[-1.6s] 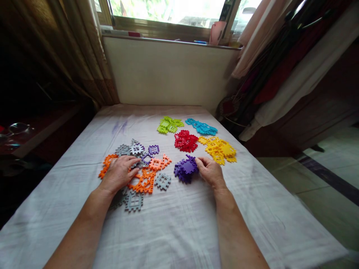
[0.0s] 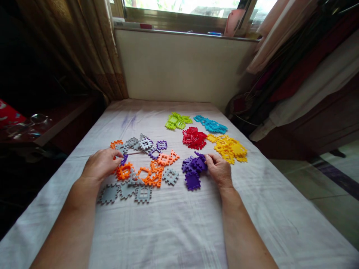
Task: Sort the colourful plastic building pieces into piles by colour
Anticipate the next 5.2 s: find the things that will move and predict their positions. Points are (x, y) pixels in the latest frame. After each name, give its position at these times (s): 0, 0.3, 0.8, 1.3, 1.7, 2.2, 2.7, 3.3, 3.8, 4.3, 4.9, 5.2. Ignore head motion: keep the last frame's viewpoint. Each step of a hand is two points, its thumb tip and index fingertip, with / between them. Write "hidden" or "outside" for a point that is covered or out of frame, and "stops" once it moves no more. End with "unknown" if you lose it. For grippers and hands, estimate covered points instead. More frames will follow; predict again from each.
purple triangle tile: (123, 158) (123, 158) (139, 157) (177, 165) (205, 168) (205, 175) (209, 179) stops
solid purple square tile: hidden hidden hidden hidden hidden hidden (147, 142) (147, 142) (147, 140) (161, 147) (199, 168) (204, 183)
left hand: (120, 159)/(122, 158) (128, 162)/(124, 161) (139, 161)/(139, 161) (176, 164)/(176, 167) (176, 184)/(179, 171) (169, 179)/(171, 173) (163, 162)/(162, 155) (139, 149)/(133, 154) (148, 144)/(144, 138) (162, 153)/(159, 142) (200, 177)/(199, 160) (184, 164)/(183, 155)
right hand: (206, 156)/(203, 157) (206, 155)/(203, 157) (206, 154)/(204, 156) (182, 168)/(179, 165) (214, 164)/(207, 164) (213, 168)/(205, 166) (214, 158)/(209, 156) (216, 156)/(212, 153) stops

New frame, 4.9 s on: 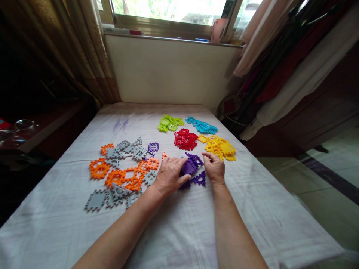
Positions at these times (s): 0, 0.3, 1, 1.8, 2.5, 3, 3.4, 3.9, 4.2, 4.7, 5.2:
solid purple square tile: (189, 168) (194, 183) (194, 183) (194, 183) (194, 183) (194, 183) (194, 183) (194, 183) (194, 183) hidden hidden
small purple openwork tile: (148, 155) (148, 156) (149, 156) (181, 166) hidden hidden hidden hidden hidden hidden hidden
purple window tile: (153, 147) (153, 147) (153, 147) (153, 147) (158, 145) (162, 147) (163, 148) (185, 159) hidden hidden hidden
heap of orange and grey tiles: (122, 173) (122, 173) (122, 173) (122, 173) (122, 173) (122, 173) (122, 173) (122, 173) (122, 173) (113, 179) (107, 176)
left hand: (191, 177)/(189, 160) (175, 165)/(173, 157) (149, 161)/(147, 159) (184, 168)/(182, 167) (157, 150)/(155, 149) (161, 153)/(160, 152) (160, 150)/(160, 151) (185, 162)/(185, 157) (168, 165)/(170, 165) (158, 176)/(156, 166) (146, 172)/(148, 168)
right hand: (205, 156)/(201, 154) (205, 156)/(201, 153) (204, 156)/(200, 154) (204, 156)/(200, 154) (204, 156)/(200, 153) (204, 156)/(200, 154) (204, 156)/(199, 153) (203, 156)/(199, 154) (203, 155)/(199, 153) (191, 156)/(189, 155) (191, 157)/(189, 156)

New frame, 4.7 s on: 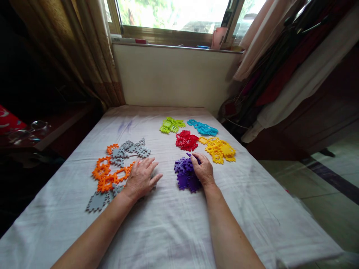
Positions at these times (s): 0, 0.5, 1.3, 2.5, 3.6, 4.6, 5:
pile of purple tiles: (187, 174) (187, 174) (183, 170) (150, 140) (143, 128) stops
heap of orange and grey tiles: (120, 173) (115, 172) (117, 169) (112, 180) (112, 179) (112, 179) (116, 176)
left hand: (160, 175)/(158, 166) (149, 170)/(151, 167) (145, 156)/(144, 148) (140, 161)/(139, 154) (140, 162)/(140, 154) (143, 158)/(141, 154) (112, 144)/(117, 143)
right hand: (192, 157)/(190, 155) (192, 157)/(190, 156) (178, 183)/(182, 159) (145, 142)/(152, 133) (140, 122)/(147, 120) (150, 141)/(148, 136) (143, 173)/(143, 162)

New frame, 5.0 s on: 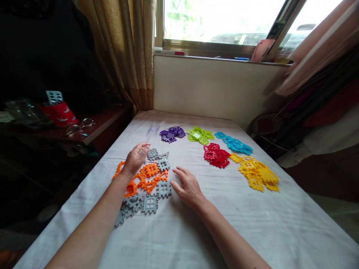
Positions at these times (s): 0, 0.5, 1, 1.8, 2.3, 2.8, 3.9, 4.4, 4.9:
heap of orange and grey tiles: (144, 179) (149, 181) (159, 169) stops
grey triangle tile: hidden hidden (163, 188) (163, 188) (189, 170) (206, 177) (209, 179) (209, 179) hidden
grey window tile: (149, 203) (149, 203) (149, 203) (149, 203) (149, 203) (149, 203) (149, 203) (181, 189) (210, 176)
left hand: (147, 149)/(149, 147) (135, 157)/(136, 158) (126, 156)/(132, 155) (133, 159)/(136, 158) (135, 159)/(136, 158) (136, 160)/(137, 158) stops
right hand: (171, 183)/(171, 170) (161, 212)/(163, 183) (169, 196)/(169, 179) (163, 195)/(163, 186) (192, 173)/(191, 168) (209, 177)/(209, 174) (182, 198)/(185, 183) (184, 197)/(186, 186) (212, 179)/(218, 177)

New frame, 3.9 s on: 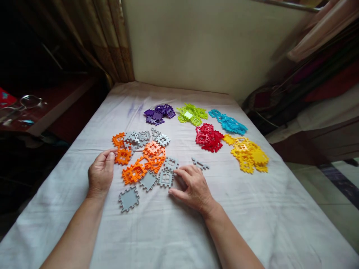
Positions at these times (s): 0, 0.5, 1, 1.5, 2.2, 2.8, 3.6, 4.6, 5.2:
grey window tile: (165, 179) (167, 181) (200, 162) (199, 161) hidden hidden hidden hidden hidden
grey lattice tile: (171, 164) (171, 164) (171, 164) (171, 164) (173, 169) (206, 164) (207, 170) hidden hidden
solid grey square tile: (128, 199) (128, 199) (128, 199) (128, 199) (128, 199) (128, 199) (128, 199) (202, 168) (201, 175)
right hand: (170, 189)/(173, 174) (172, 188)/(174, 177) (202, 166)/(209, 162) (201, 167)/(206, 159) (175, 173)/(176, 162) (208, 168)/(213, 160) (159, 191)/(157, 183) (201, 173)/(199, 173) (194, 176)/(192, 176)

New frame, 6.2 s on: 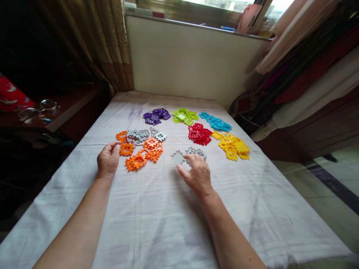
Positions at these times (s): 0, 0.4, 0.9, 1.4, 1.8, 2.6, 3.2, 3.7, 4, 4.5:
heap of orange and grey tiles: (142, 149) (142, 149) (142, 149) (144, 148) (144, 157) (142, 156) stops
solid grey square tile: (178, 158) (207, 162) (204, 160) stops
grey perforated tile: (160, 136) (160, 136) (160, 136) hidden hidden (174, 147) (192, 148) stops
left hand: (117, 146)/(119, 143) (118, 146)/(120, 143) (120, 145)/(122, 141) (141, 138)/(137, 131) (140, 154)/(142, 148) (118, 151)/(119, 147) stops
right hand: (179, 164)/(183, 159) (203, 161)/(208, 158) (200, 157)/(201, 153) (150, 134)/(154, 127) (164, 147)/(159, 144) (176, 152)/(176, 146) (190, 150)/(190, 146) (157, 155)/(157, 151) (153, 158)/(152, 155) (157, 156)/(157, 154)

